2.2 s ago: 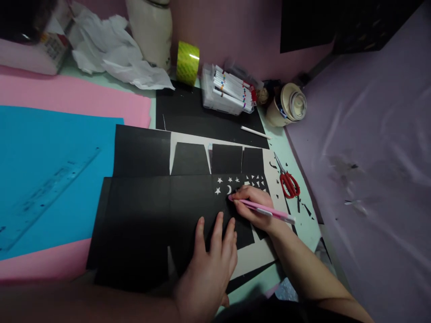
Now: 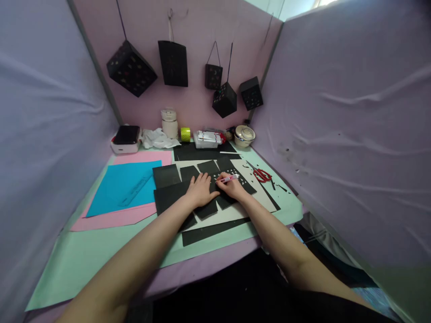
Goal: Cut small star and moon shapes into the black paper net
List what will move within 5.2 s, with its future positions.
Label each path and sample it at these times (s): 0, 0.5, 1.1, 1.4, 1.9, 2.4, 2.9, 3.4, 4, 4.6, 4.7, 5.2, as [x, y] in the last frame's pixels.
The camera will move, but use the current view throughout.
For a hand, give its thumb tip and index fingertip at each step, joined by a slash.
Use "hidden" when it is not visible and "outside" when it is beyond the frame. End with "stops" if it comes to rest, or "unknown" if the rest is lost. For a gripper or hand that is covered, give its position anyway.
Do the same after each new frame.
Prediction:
pink pen-style craft knife: [228, 179] [230, 180] [231, 180] [231, 181] [232, 182] [233, 178] stops
right hand: [217, 182]/[218, 184] [219, 182]/[220, 184] [219, 183]/[221, 185] [220, 183]/[222, 186] [220, 185]/[222, 187] [220, 181]/[220, 182] [225, 178]/[223, 177] [229, 184]/[226, 183] [227, 185]/[225, 183] [227, 183]/[225, 183] stops

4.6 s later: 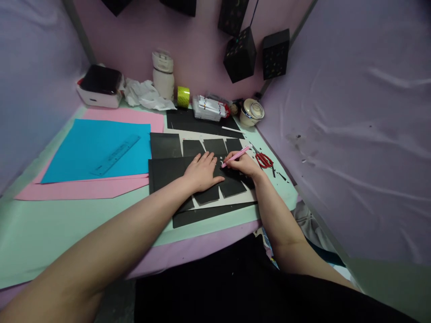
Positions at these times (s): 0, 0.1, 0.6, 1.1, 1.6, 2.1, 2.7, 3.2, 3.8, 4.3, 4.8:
pink pen-style craft knife: [236, 156] [236, 156] [237, 156] [239, 160] [240, 164] [240, 167] [240, 169] stops
right hand: [227, 163]/[225, 163] [227, 163]/[225, 163] [225, 161]/[227, 163] [225, 164]/[224, 164] [225, 165]/[228, 168] [226, 166]/[230, 170] stops

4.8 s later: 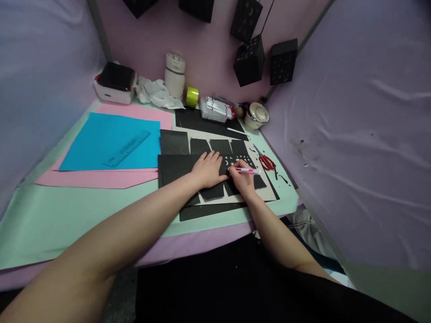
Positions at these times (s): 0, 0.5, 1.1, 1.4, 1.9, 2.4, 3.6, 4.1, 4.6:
pink pen-style craft knife: [244, 170] [245, 170] [245, 171] [245, 170] [249, 170] [255, 163] [247, 164] [247, 165] [243, 158]
right hand: [233, 168]/[234, 172] [233, 168]/[235, 172] [232, 169]/[235, 173] [232, 169]/[235, 173] [236, 161]/[236, 162] [240, 163]/[237, 163] [235, 168]/[235, 170] [235, 169]/[234, 170] [233, 166]/[231, 166]

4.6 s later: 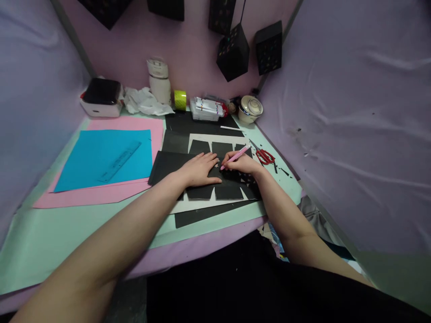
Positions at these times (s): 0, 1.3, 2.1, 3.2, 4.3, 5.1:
pink pen-style craft knife: [236, 157] [238, 161] [240, 166] [242, 160] [239, 165] [237, 160]

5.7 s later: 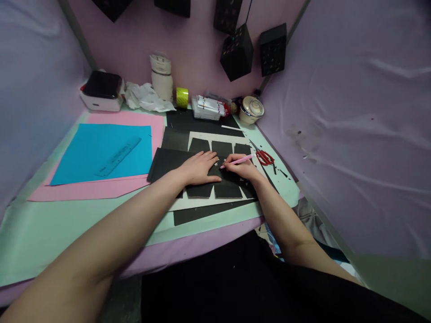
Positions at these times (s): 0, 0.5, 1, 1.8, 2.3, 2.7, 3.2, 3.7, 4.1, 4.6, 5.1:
pink pen-style craft knife: [238, 161] [239, 162] [240, 167] [240, 168] [241, 169] [242, 168] [242, 169] [242, 170] [242, 168] [239, 154] [230, 156]
right hand: [225, 166]/[225, 168] [225, 164]/[228, 170] [224, 167]/[223, 168] [224, 168]/[223, 169] [226, 168]/[225, 170] [226, 168]/[227, 171] [226, 168]/[226, 170] [225, 168]/[225, 170] [226, 168]/[227, 171] [222, 154]/[222, 155] [218, 158]/[218, 160]

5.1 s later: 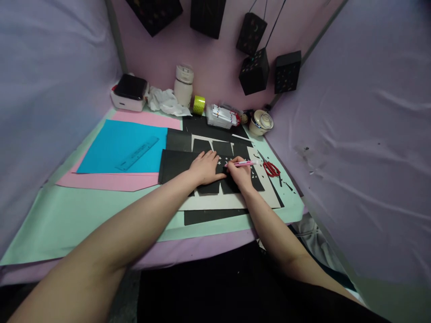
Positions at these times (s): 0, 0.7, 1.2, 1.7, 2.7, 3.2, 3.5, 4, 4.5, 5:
pink pen-style craft knife: [241, 163] [240, 164] [240, 166] [241, 169] [242, 171] [243, 174] [243, 173] [244, 174] [245, 175] [248, 170]
right hand: [230, 164]/[229, 166] [228, 163]/[228, 167] [227, 164]/[227, 167] [226, 167]/[226, 167] [228, 168]/[227, 170] [229, 170]/[227, 170] [229, 171]/[227, 171] [229, 172]/[228, 172] [230, 173]/[229, 173] [234, 166]/[233, 167]

